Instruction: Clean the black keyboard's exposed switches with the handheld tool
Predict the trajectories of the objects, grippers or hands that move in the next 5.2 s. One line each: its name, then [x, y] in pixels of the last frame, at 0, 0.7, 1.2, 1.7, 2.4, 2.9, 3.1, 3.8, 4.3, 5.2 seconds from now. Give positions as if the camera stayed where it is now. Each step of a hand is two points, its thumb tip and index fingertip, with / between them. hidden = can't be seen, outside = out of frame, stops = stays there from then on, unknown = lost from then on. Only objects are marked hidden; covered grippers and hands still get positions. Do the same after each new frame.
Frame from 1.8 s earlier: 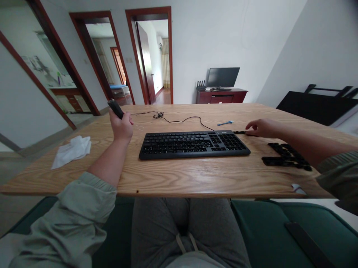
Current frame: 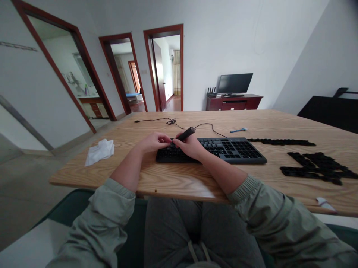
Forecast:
black handheld cleaning tool: [185, 135] [182, 136] [182, 135] [182, 135] [181, 133] [180, 135] [169, 134] [176, 135] [174, 133] [163, 127]
right hand: [173, 140]/[175, 143] [171, 143]/[171, 146] [171, 141]/[173, 147] [171, 141]/[171, 145] [172, 139]/[173, 145] [171, 142]/[172, 145] [164, 143]/[166, 145] [171, 145]/[169, 144] [172, 143]/[170, 135] [174, 155]/[168, 149]

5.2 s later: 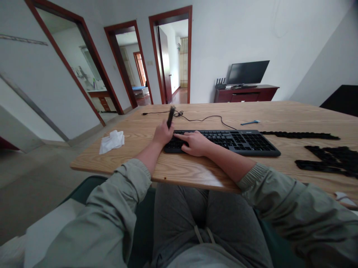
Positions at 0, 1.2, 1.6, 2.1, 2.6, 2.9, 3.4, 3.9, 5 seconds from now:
black handheld cleaning tool: [170, 118] [139, 108] [141, 109] [140, 109] [140, 108] [139, 108] [143, 109] [144, 109] [183, 120]
small black keycap: hidden [175, 118] [186, 123] [190, 122] [236, 111] [282, 134] [277, 139] [277, 137] hidden
left hand: [172, 124]/[171, 124] [147, 112]/[147, 114] [149, 113]/[148, 116] [147, 112]/[147, 116] [149, 113]/[147, 116] [147, 113]/[147, 116] [150, 114]/[150, 117] [151, 114]/[151, 117] [184, 130]/[184, 131]
right hand: [181, 146]/[175, 139] [177, 120]/[176, 119] [188, 124]/[187, 123] [192, 124]/[189, 123] [234, 114]/[233, 112] [280, 135]/[284, 137] [276, 137]/[274, 139] [279, 137]/[275, 139] [176, 123]/[177, 124]

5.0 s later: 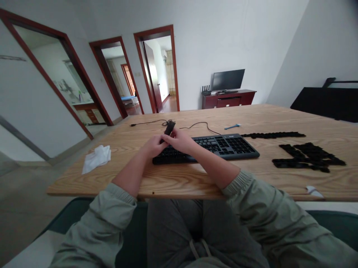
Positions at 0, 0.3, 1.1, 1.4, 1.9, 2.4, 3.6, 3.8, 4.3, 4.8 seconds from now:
black handheld cleaning tool: [168, 130] [172, 131] [166, 136] [162, 136] [166, 137] [169, 136] [154, 137] [159, 135] [162, 136] [154, 140]
left hand: [170, 140]/[171, 141] [168, 147]/[168, 142] [157, 148]/[155, 145] [155, 147]/[154, 147] [158, 151]/[159, 151] [159, 150]/[160, 150] [156, 152]/[158, 152] [157, 152]/[158, 152] [156, 152]/[156, 151] [153, 150]/[155, 146]
right hand: [161, 135]/[163, 135] [163, 137]/[165, 139] [158, 141]/[164, 142] [155, 141]/[161, 137] [159, 143]/[165, 143] [161, 141]/[167, 142] [151, 145]/[155, 141] [155, 141]/[159, 139] [156, 143]/[160, 140] [150, 148]/[151, 142]

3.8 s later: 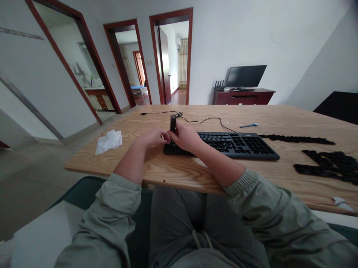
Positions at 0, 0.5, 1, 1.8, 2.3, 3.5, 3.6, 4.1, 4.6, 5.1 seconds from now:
black handheld cleaning tool: [173, 125] [177, 126] [168, 129] [178, 128] [168, 126] [173, 128] [172, 127] [164, 130] [171, 126] [176, 128]
left hand: [168, 142]/[169, 143] [168, 142]/[167, 141] [165, 139]/[167, 136] [170, 143]/[169, 142] unknown
right hand: [169, 131]/[172, 129] [170, 132]/[174, 131] [163, 137]/[164, 131] [171, 137]/[174, 136] [163, 133]/[167, 130] [174, 111]/[169, 123] [173, 109]/[168, 121] [163, 110]/[161, 124] [173, 107]/[168, 119] [175, 112]/[172, 123]

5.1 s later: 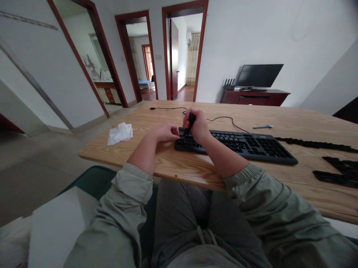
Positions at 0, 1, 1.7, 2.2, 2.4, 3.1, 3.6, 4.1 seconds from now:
black handheld cleaning tool: [190, 123] [199, 120] [203, 122] [201, 127] [200, 128] [200, 135] [200, 131] [195, 129]
left hand: [178, 139]/[177, 138] [182, 139]/[183, 136] [182, 140]/[184, 136] [183, 136]/[184, 135] [182, 138]/[183, 137] [183, 137]/[186, 130] [182, 134]/[184, 129] [181, 135]/[183, 132]
right hand: [191, 107]/[186, 118] [203, 100]/[200, 111] [192, 123]/[195, 126] [190, 136]/[189, 135] [191, 137]/[189, 135] [190, 138]/[188, 138] stops

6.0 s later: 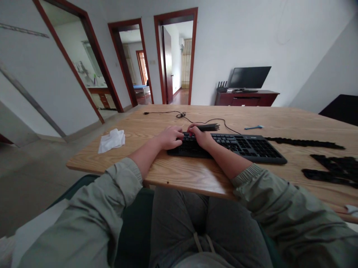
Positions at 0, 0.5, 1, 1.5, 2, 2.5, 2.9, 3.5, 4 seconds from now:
black handheld cleaning tool: [204, 128] [204, 128] [201, 131] [193, 135] [184, 135] [187, 129] [181, 127] [176, 126] [177, 123]
left hand: [180, 142]/[179, 144] [175, 140]/[177, 142] [177, 139]/[177, 142] [176, 139]/[176, 141] [176, 138]/[177, 141] [175, 141]/[178, 139] [180, 140]/[179, 138] [178, 133]/[174, 137] [182, 129]/[178, 135]
right hand: [191, 129]/[190, 133] [191, 129]/[189, 134] [187, 133]/[187, 138] [181, 140]/[180, 144] [175, 141]/[173, 143] [175, 136]/[177, 138] [171, 136]/[175, 136] [181, 147]/[175, 144] [180, 149]/[175, 147]

